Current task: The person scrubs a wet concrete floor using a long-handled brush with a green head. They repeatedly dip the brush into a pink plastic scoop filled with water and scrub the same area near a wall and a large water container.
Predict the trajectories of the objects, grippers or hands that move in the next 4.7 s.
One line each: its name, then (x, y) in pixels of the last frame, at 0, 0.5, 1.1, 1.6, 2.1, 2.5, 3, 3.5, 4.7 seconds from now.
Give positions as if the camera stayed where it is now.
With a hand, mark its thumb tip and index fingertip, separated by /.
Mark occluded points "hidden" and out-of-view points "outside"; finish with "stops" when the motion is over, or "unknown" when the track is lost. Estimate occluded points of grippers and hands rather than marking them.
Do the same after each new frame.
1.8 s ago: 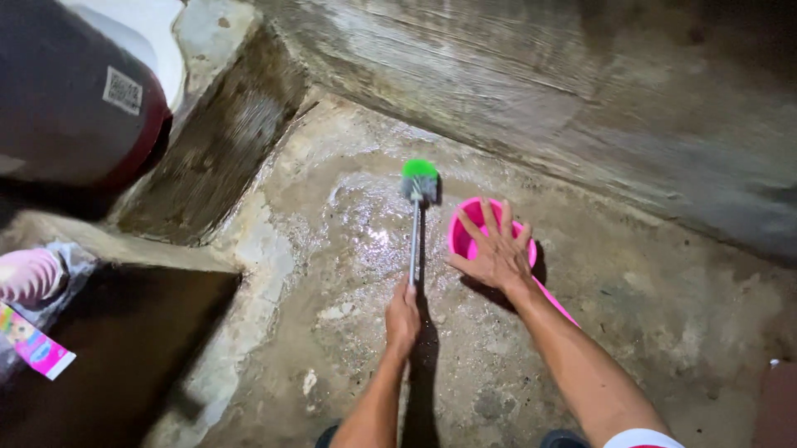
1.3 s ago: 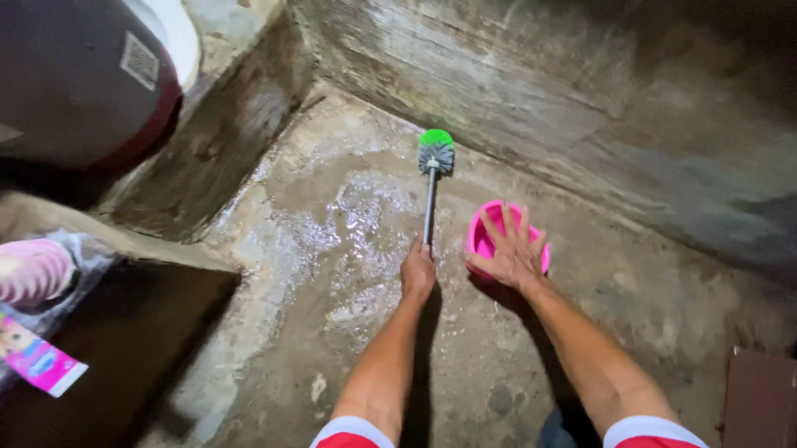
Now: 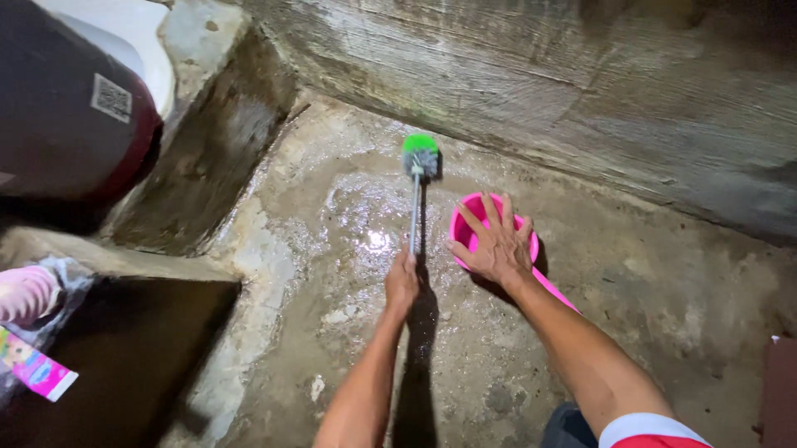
long-handled brush with green head: (416, 199) (409, 191) (411, 192) (409, 194) (408, 213) (411, 221) (405, 199) (412, 190) (412, 195)
left hand: (415, 256)/(415, 245) (405, 246)/(403, 234) (406, 248)/(404, 235) (410, 250)/(411, 236) (407, 273)/(404, 257) (409, 284)/(407, 272) (404, 257)/(403, 241) (411, 246)/(412, 232) (412, 254)/(410, 241)

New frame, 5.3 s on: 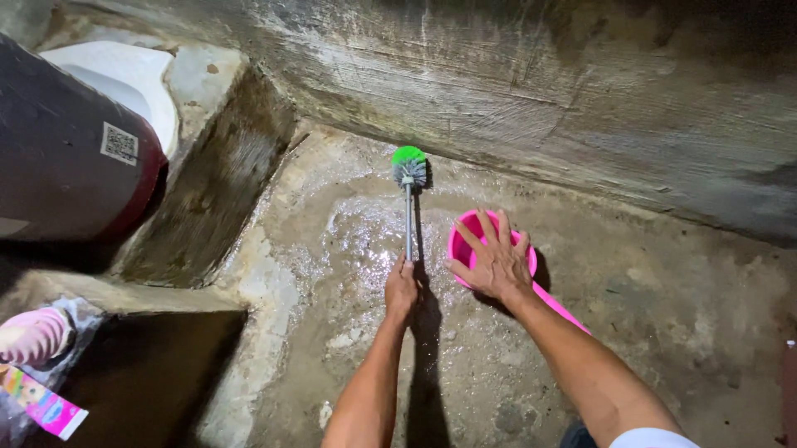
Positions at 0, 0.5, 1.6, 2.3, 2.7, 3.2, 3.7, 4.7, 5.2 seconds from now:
long-handled brush with green head: (408, 208) (406, 214) (389, 232) (384, 205) (389, 231) (392, 247) (396, 242) (382, 216) (381, 221)
left hand: (412, 264)/(409, 253) (403, 272)/(401, 260) (392, 292)/(390, 282) (388, 264)/(385, 252) (398, 290)/(398, 283) (402, 314)/(399, 299) (399, 310)/(401, 300) (392, 273)/(391, 260) (396, 278)/(395, 269)

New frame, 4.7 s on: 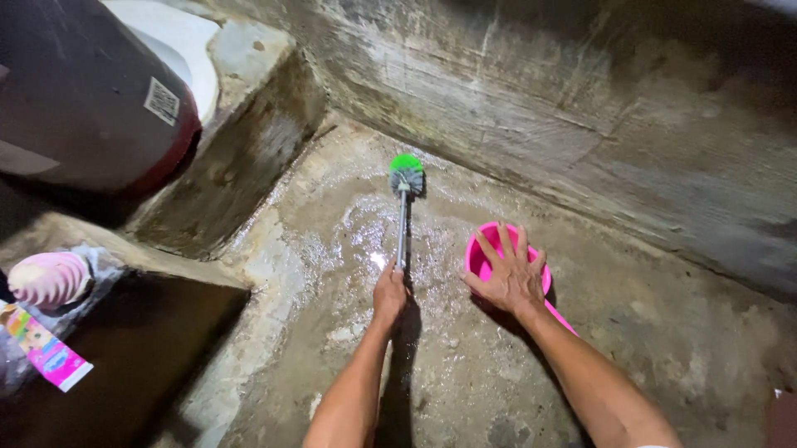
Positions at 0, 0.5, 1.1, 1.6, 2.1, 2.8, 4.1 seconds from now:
long-handled brush with green head: (402, 215) (400, 220) (404, 211) (400, 227) (401, 250) (398, 231) (429, 208)
left hand: (405, 272)/(404, 260) (408, 278)/(405, 269) (405, 266)/(402, 252) (402, 288)/(403, 277) (402, 317)/(400, 304) (402, 292)/(402, 280) (417, 261)/(416, 252)

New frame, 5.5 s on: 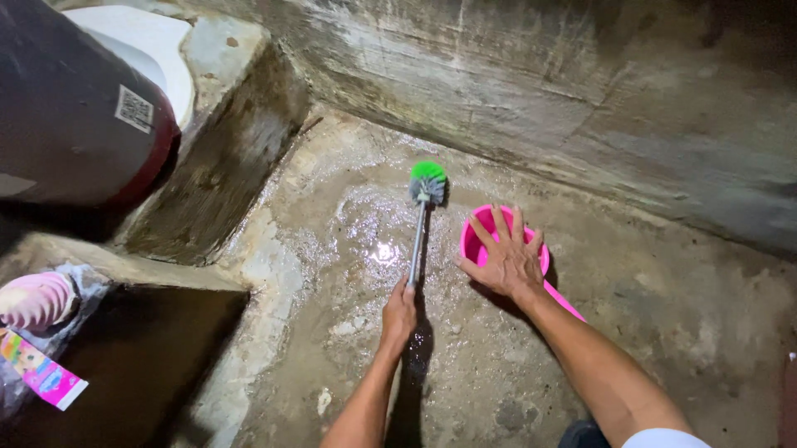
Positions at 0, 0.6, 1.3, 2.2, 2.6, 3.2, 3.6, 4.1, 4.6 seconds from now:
long-handled brush with green head: (420, 227) (412, 221) (413, 231) (406, 192) (402, 216) (398, 208) (394, 227) (386, 215) (386, 201)
left hand: (410, 290)/(410, 276) (414, 283)/(413, 270) (413, 300)/(410, 289) (407, 251)/(406, 240) (404, 281)/(400, 269) (407, 269)/(406, 257) (395, 296)/(392, 283) (390, 279)/(390, 269) (393, 260)/(389, 251)

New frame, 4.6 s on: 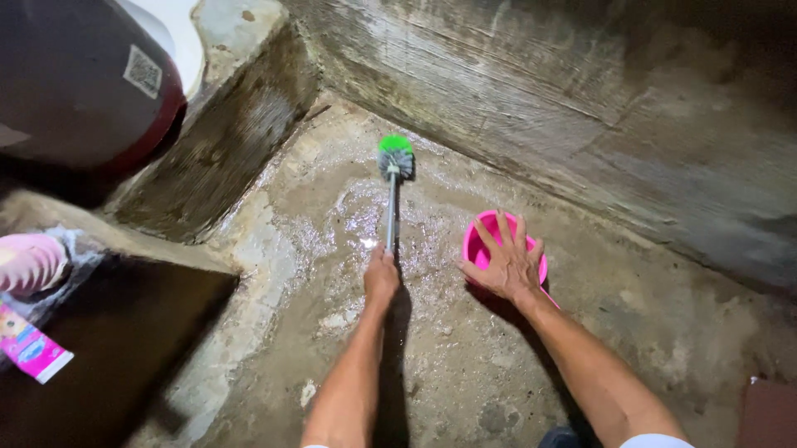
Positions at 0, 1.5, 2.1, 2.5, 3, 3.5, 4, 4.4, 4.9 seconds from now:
long-handled brush with green head: (392, 198) (381, 209) (380, 207) (384, 165) (380, 161) (370, 166) (370, 194) (371, 194) (367, 173)
pink plastic scoop: (506, 253) (466, 199) (461, 200) (462, 201) (473, 207) (467, 205) stops
left hand: (394, 256)/(388, 248) (381, 276)/(377, 266) (377, 273)/(375, 265) (384, 228)/(384, 217) (380, 219)/(377, 214) (375, 224)/(373, 215) (382, 260)/(377, 251) (376, 258)/(371, 250) (379, 231)/(376, 227)
right hand: (463, 264)/(476, 222) (423, 233)/(426, 180) (419, 213)/(417, 185) (421, 213)/(418, 184) (428, 215)/(426, 188) (424, 217)/(421, 186) stops

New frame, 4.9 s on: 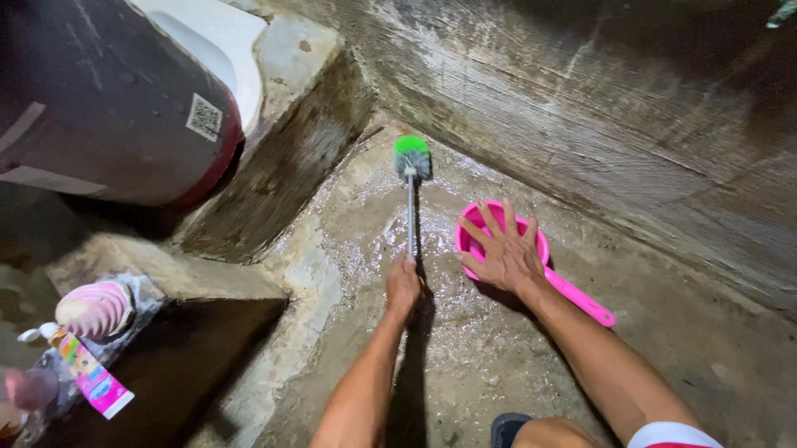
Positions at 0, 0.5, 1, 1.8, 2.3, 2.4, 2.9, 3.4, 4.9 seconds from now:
long-handled brush with green head: (411, 200) (410, 185) (400, 189) (405, 193) (415, 194) (414, 205) (420, 201) (418, 197) (412, 216)
left hand: (418, 259)/(417, 252) (410, 241)/(410, 234) (401, 244)/(400, 236) (404, 250)/(401, 237) (415, 251)/(420, 250) (412, 265)/(413, 257) (417, 263)/(417, 252) (417, 258)/(415, 250) (414, 280)/(411, 270)

